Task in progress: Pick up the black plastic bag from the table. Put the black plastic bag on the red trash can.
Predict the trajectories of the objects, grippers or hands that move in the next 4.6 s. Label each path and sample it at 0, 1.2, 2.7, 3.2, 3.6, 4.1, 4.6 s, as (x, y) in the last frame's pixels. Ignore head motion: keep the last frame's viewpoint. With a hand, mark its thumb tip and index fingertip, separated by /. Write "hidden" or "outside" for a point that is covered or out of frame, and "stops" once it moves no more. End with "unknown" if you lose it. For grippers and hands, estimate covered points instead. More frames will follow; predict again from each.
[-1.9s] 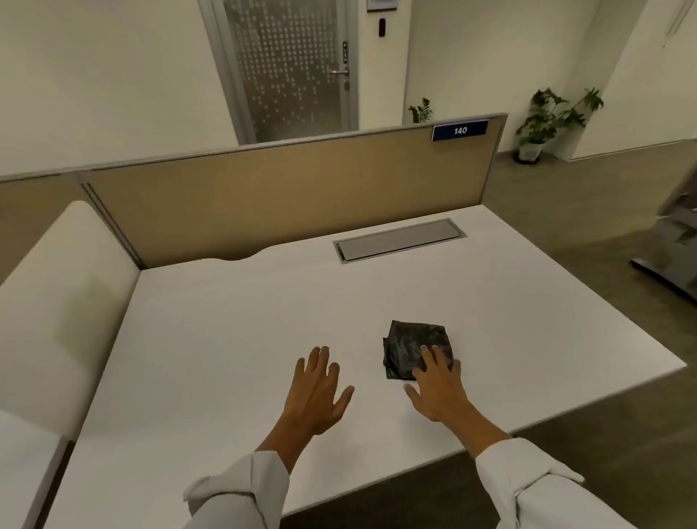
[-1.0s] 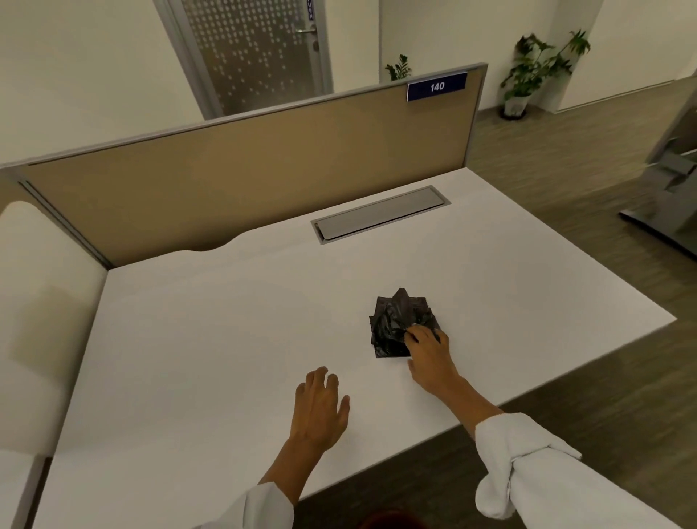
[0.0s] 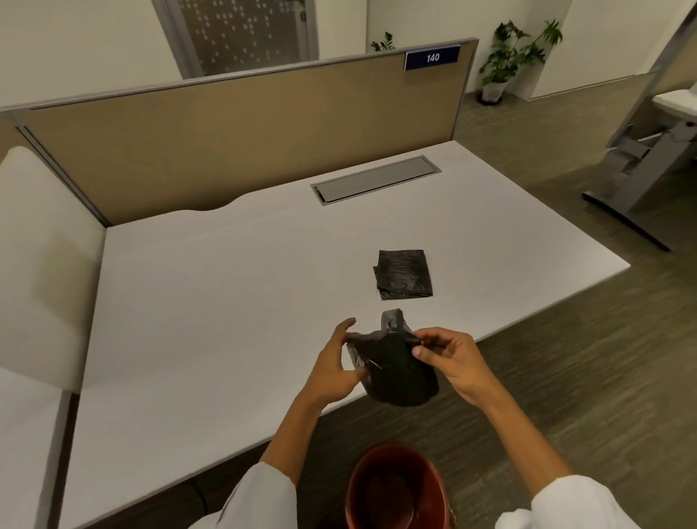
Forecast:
black plastic bag: (395, 365) (432, 395) (426, 460) (421, 493) (415, 502) (400, 484) (398, 458)
left hand: (372, 365)/(360, 326) (432, 413)/(419, 389) (372, 450)/(389, 443) (385, 471)/(380, 480) (371, 494)/(376, 476) (354, 496)/(363, 465) (347, 462)/(353, 458)
right hand: (415, 354)/(410, 336) (470, 383)/(469, 373) (467, 454)/(452, 443) (446, 496)/(437, 447) (436, 501)/(442, 472) (447, 488)/(439, 474) (447, 462)/(439, 453)

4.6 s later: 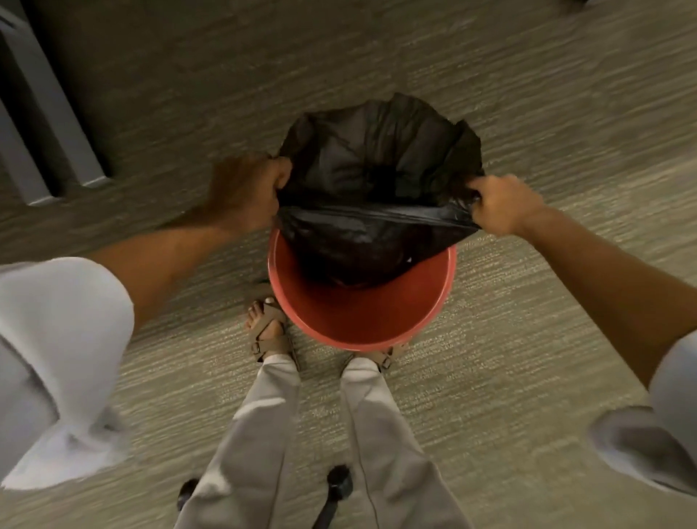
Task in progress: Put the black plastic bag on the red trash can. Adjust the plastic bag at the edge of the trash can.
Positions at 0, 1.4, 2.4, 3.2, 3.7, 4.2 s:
black plastic bag: (378, 191) (358, 253) stops
left hand: (265, 191)/(280, 184) (262, 292)/(277, 279) (274, 306)/(276, 309) (267, 223)/(274, 236) (276, 248)/(291, 249) (260, 218)/(277, 238)
right hand: (475, 205)/(460, 189) (413, 342)/(413, 329) (415, 329)/(408, 321) (455, 280)/(438, 278) (433, 281)/(420, 277) (470, 261)/(430, 263)

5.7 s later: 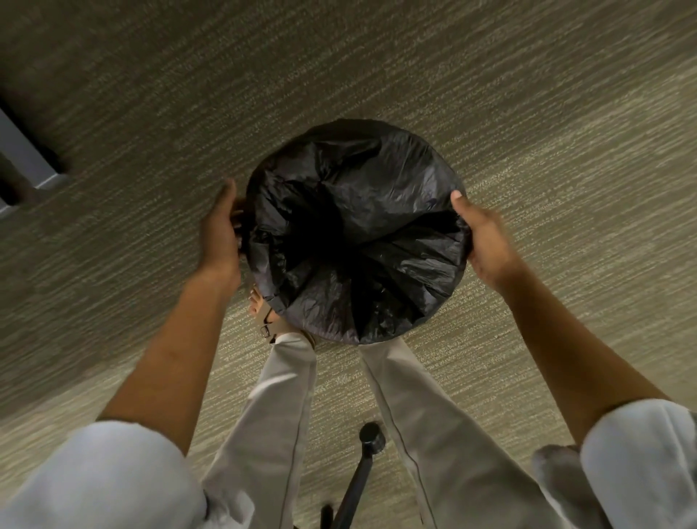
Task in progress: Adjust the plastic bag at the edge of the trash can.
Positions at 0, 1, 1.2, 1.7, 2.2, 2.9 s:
black plastic bag: (356, 231) (357, 231) (358, 230) (356, 236) (371, 220) outside
red trash can: (356, 233) (355, 233) (356, 232) (354, 239) (368, 223) outside
left hand: (232, 180)/(261, 208) (278, 274)/(283, 259) (272, 280)/(286, 263) (243, 247)/(249, 253) (272, 250)/(279, 228) (382, 27)/(355, 32)
right hand: (452, 190)/(427, 205) (427, 301)/(418, 280) (431, 300)/(429, 276) (432, 302)/(424, 296) (441, 290)/(443, 288) (595, 66)/(601, 66)

